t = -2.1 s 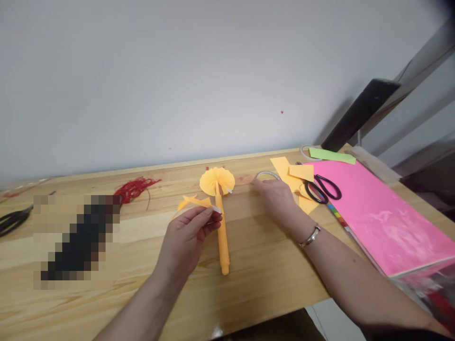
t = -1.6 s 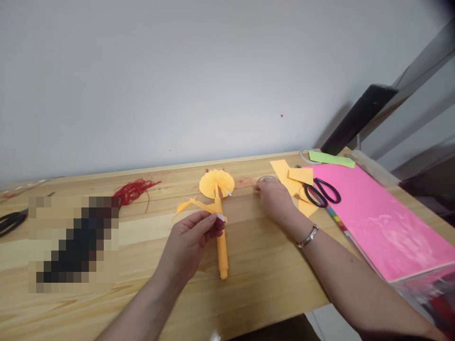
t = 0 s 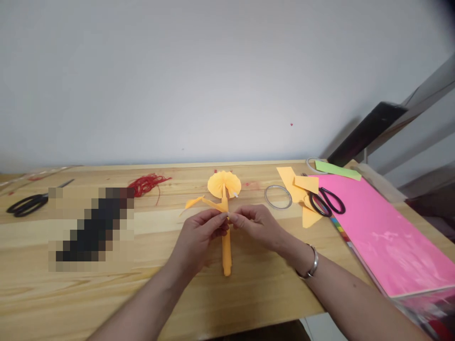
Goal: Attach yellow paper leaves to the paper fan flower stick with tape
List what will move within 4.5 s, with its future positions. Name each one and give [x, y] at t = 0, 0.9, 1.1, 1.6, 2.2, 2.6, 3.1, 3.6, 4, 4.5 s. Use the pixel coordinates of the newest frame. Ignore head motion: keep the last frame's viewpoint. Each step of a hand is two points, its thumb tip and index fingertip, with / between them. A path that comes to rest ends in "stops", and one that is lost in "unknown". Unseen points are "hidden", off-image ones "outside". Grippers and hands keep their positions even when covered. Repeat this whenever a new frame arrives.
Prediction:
left hand: [227, 216]/[230, 219] [226, 214]/[224, 224] [224, 213]/[226, 221] [226, 213]/[225, 222] [230, 216]/[226, 229] stops
right hand: [230, 216]/[234, 229] [231, 216]/[235, 230] [231, 219]/[239, 231] [233, 218]/[241, 231] [235, 218]/[232, 219] [235, 220]/[229, 222] stops

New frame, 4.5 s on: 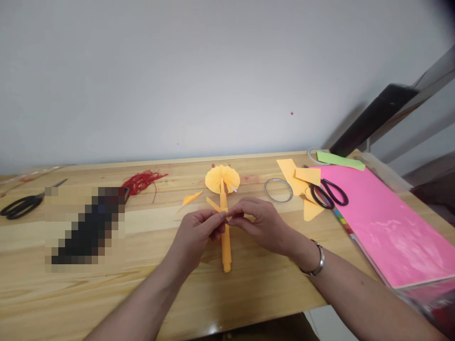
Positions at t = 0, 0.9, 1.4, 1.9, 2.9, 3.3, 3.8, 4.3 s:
left hand: [228, 213]/[226, 228] [229, 213]/[225, 229] [229, 213]/[226, 229] [229, 214]/[226, 229] [228, 212]/[226, 227] [228, 211]/[227, 226] [227, 213]/[223, 227] [222, 211]/[224, 219]
right hand: [233, 219]/[228, 220] [234, 219]/[231, 223] [233, 219]/[228, 223] [232, 219]/[228, 222] [233, 211]/[232, 212] [231, 215]/[238, 229] [231, 220]/[238, 229] [235, 209]/[240, 222]

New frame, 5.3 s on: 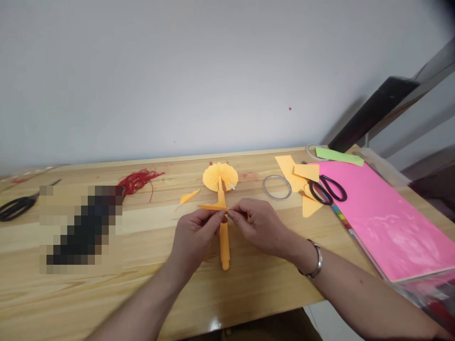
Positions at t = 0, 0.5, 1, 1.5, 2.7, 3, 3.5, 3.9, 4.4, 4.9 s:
right hand: [232, 213]/[237, 223] [235, 215]/[245, 225] stops

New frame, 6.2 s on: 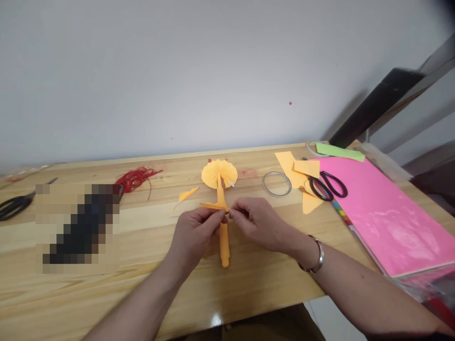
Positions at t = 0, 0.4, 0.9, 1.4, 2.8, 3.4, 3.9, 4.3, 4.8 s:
right hand: [235, 213]/[244, 222] [235, 213]/[243, 223] [236, 212]/[245, 223] [237, 214]/[246, 223] [235, 213]/[245, 222] [231, 210]/[229, 216] stops

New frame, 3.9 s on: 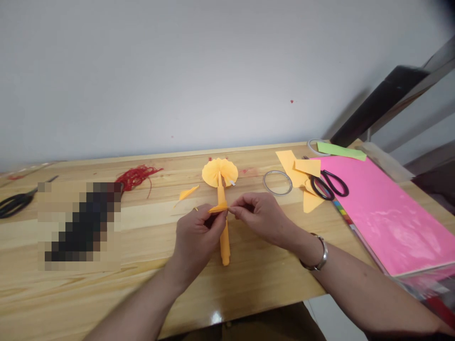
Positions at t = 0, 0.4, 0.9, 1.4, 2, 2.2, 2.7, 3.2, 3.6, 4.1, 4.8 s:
yellow paper leaf: [217, 208] [216, 207] [215, 204] [216, 207] [215, 202] [214, 201] [214, 202] [219, 204] [230, 211] [235, 210] [246, 181]
small white tape backing: hidden hidden hidden hidden [232, 205] [241, 192] [248, 194] hidden hidden hidden [248, 193]
left hand: [224, 213]/[227, 214] [225, 212]/[228, 214] [226, 211]/[226, 216] [226, 213]/[227, 214] [224, 208]/[222, 219] [225, 208]/[223, 217] [224, 207]/[223, 215] [227, 213]/[230, 220] [234, 226]/[235, 237] [233, 222]/[234, 235] [221, 202]/[217, 195]
right hand: [233, 208]/[232, 215] [233, 209]/[233, 218] [233, 209]/[232, 216] [234, 210]/[234, 218] [239, 202]/[240, 209] [246, 193]/[247, 199] [256, 190]/[254, 195] [242, 198]/[232, 195] [236, 201]/[225, 216] [237, 202]/[233, 208] [249, 175]/[251, 185]

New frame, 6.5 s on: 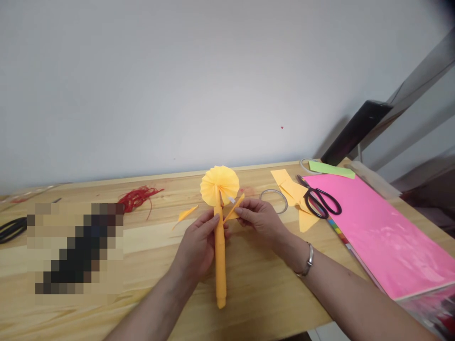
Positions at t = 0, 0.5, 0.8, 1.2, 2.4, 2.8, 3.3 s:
left hand: [223, 215]/[224, 209] [222, 216]/[224, 210] [223, 215]/[225, 212] [224, 216]/[227, 215] [230, 221]/[230, 220] [223, 219]/[227, 220] [224, 218]/[225, 219]

